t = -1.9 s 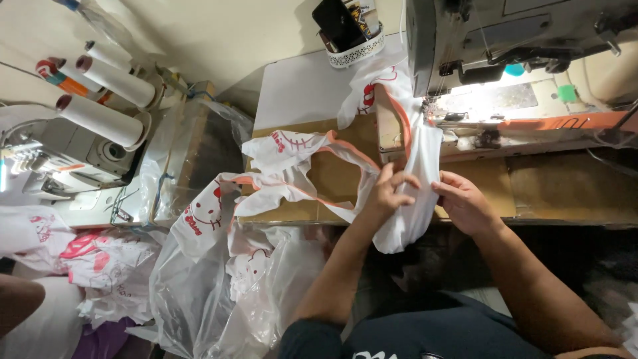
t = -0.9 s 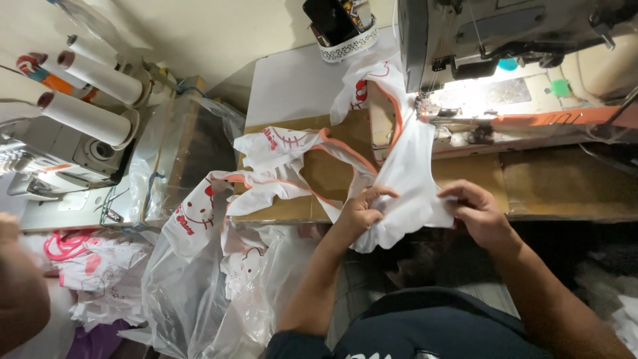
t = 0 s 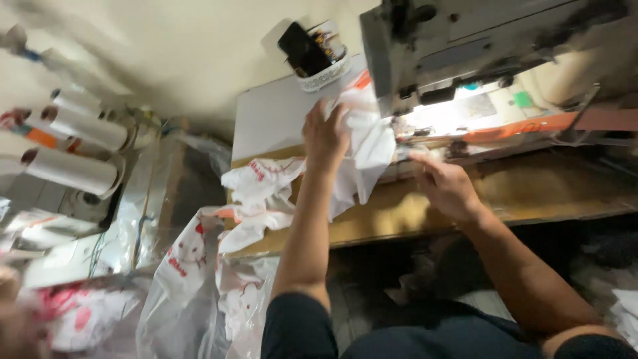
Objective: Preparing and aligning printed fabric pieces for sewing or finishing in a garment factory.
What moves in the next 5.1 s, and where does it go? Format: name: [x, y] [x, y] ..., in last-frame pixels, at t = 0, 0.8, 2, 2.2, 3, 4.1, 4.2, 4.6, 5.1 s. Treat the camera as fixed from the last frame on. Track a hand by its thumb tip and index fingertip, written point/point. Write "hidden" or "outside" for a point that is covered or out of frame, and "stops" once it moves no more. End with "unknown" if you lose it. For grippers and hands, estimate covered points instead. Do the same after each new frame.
white printed fabric piece with orange trim: [361, 140] [334, 128] [336, 135] [343, 132] [347, 110] stops
stack of white printed fabric pieces: hidden outside outside outside [353, 251] [286, 205] [282, 203] [275, 196] [275, 196]
white Hello Kitty fabric piece: hidden hidden hidden hidden hidden hidden hidden [303, 221] [366, 210]
left hand: [342, 123]/[344, 107] [320, 169]/[314, 155] [318, 175]/[317, 162] [314, 172]/[314, 162] [320, 222]/[305, 196] [254, 173]/[253, 174] [248, 173]/[248, 173] [265, 239]/[258, 216] [367, 127]/[366, 130]
right hand: [420, 175]/[409, 153] outside outside outside [335, 228]/[322, 186] [338, 230]/[328, 224] [340, 214]/[334, 207] [314, 155]/[320, 126] [406, 229]/[393, 217]

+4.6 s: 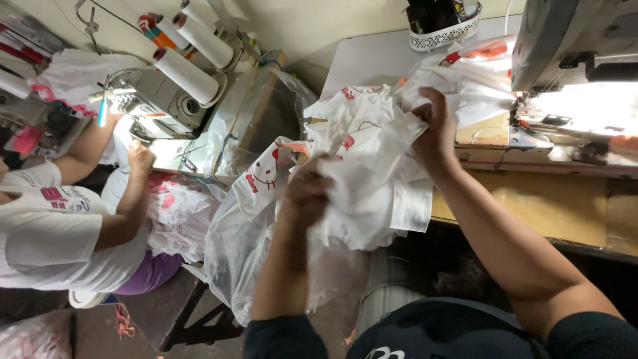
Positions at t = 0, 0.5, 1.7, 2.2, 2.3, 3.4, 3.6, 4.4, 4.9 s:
white Hello Kitty fabric piece: [374, 179] [441, 189] [486, 157] [501, 166] [500, 177] [511, 209] [497, 202] [477, 138] [465, 98]
left hand: [332, 185]/[332, 161] [474, 101]/[471, 104] [442, 159]/[435, 152] [471, 205]/[473, 192] [459, 223]/[459, 215] [471, 222]/[479, 220] [445, 203]/[452, 203] [448, 117]/[454, 118] [494, 132]/[502, 114]
right hand: [406, 116]/[425, 86] [479, 221]/[469, 206] [523, 196]/[516, 202] [532, 169]/[524, 153] [528, 171]/[517, 145] [520, 164]/[525, 174] [522, 172]/[514, 177] [522, 160]/[514, 165] [519, 167]/[530, 144]

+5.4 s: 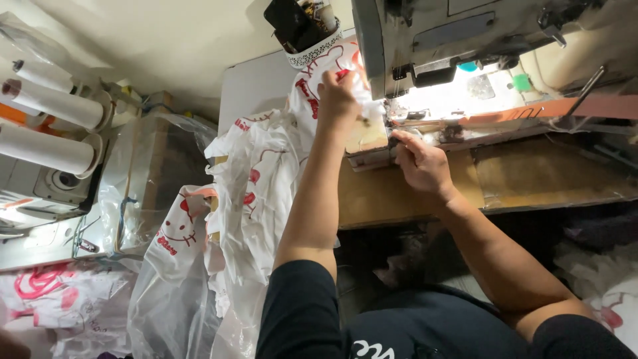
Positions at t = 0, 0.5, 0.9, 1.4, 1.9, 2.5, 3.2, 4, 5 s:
white Hello Kitty fabric piece: [324, 85] [369, 202] [440, 181] [303, 155] [315, 161] [351, 170] [388, 173] [370, 156] [372, 163]
left hand: [349, 101]/[351, 81] [383, 185]/[386, 149] [360, 261]/[368, 252] [306, 219]/[305, 211] [300, 144]/[296, 158] [371, 141]/[381, 134] [387, 138]/[390, 111] [357, 106]/[357, 90] [356, 213]/[363, 209]
right hand: [400, 148]/[391, 134] [389, 199]/[380, 193] [492, 158]/[496, 170] [346, 207]/[340, 193] [343, 213]/[346, 213] [380, 209]/[371, 201] [465, 169]/[458, 177] [414, 188]/[413, 194] [421, 193]/[418, 169]

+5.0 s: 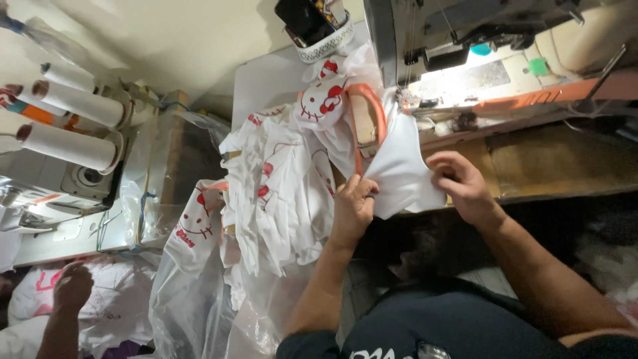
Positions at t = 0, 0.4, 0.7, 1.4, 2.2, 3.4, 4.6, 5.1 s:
white Hello Kitty fabric piece: [384, 150] [372, 132] [363, 116] [361, 111] [345, 100] [342, 110] [339, 112] [340, 135]
black thread snips: hidden hidden hidden hidden [623, 145] [393, 106] [390, 105] [421, 153]
left hand: [368, 199]/[375, 196] [349, 147]/[361, 142] [342, 104]/[349, 95] [348, 104]/[351, 93] [373, 108]/[362, 90] [372, 145]/[376, 141] [375, 141]/[374, 144] [339, 145]/[344, 144]
right hand: [434, 179]/[430, 155] [422, 153]/[417, 137] [412, 131]/[405, 122] [630, 140]/[631, 124] [630, 145]/[622, 140] [399, 121]/[403, 110] [397, 122]/[398, 106] [417, 163]/[416, 143]

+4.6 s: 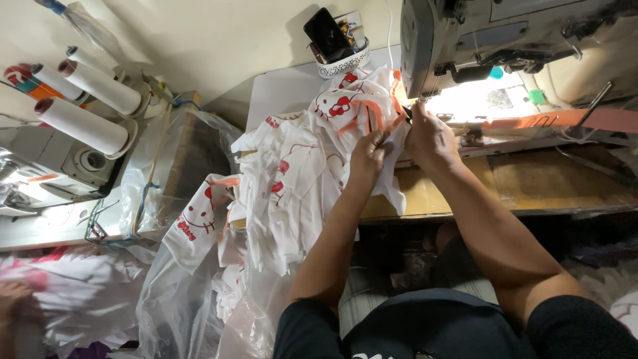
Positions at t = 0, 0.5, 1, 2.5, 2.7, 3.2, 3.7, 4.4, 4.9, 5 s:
white Hello Kitty fabric piece: [361, 118] [357, 140] [382, 137] [378, 224] [370, 224] [360, 216] [376, 215] [383, 217] [388, 222] [387, 223]
black thread snips: [409, 115] [434, 160] [511, 200] [439, 208] [431, 199] [433, 170] [425, 171] [423, 182] [436, 178] [438, 176]
left hand: [392, 147]/[390, 150] [355, 150]/[359, 150] [382, 157]/[403, 143] [389, 195]/[399, 195] [384, 176]/[393, 176] [354, 183]/[357, 176] [384, 178]/[387, 178] [394, 192]/[395, 197] [411, 195]/[409, 196] [410, 195]/[409, 195]
right hand: [414, 131]/[416, 117] [430, 169]/[430, 150] [490, 205]/[486, 198] [428, 222]/[413, 219] [419, 209]/[402, 188] [421, 183]/[417, 182] [414, 181]/[415, 157] [419, 188]/[416, 181] [425, 178]/[424, 178] [427, 177]/[426, 172]

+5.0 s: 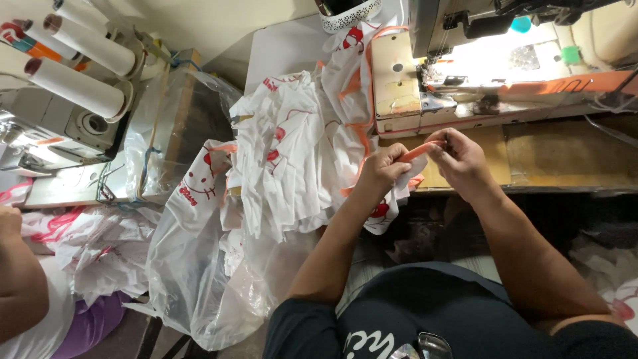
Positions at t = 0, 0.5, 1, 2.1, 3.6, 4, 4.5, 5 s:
white Hello Kitty fabric piece: [384, 194] [386, 195] [389, 196] [389, 198] [391, 199] [399, 187] [414, 167] [388, 165]
black thread snips: [444, 146] [427, 162] [427, 162] [431, 164] [468, 160] [476, 156] [485, 150] [487, 167]
left hand: [410, 165]/[410, 165] [416, 162]/[415, 162] [417, 163]/[417, 166] [419, 172]/[418, 173] [418, 178]/[414, 180] [401, 177]/[407, 165] [402, 159]/[408, 143] [466, 151]/[466, 153]
right hand: [431, 146]/[431, 141] [426, 168]/[424, 160] [427, 168]/[425, 162] [427, 167]/[423, 162] [443, 167]/[444, 141] [468, 129]/[471, 129] [475, 140]/[472, 142] [475, 149]/[471, 151]

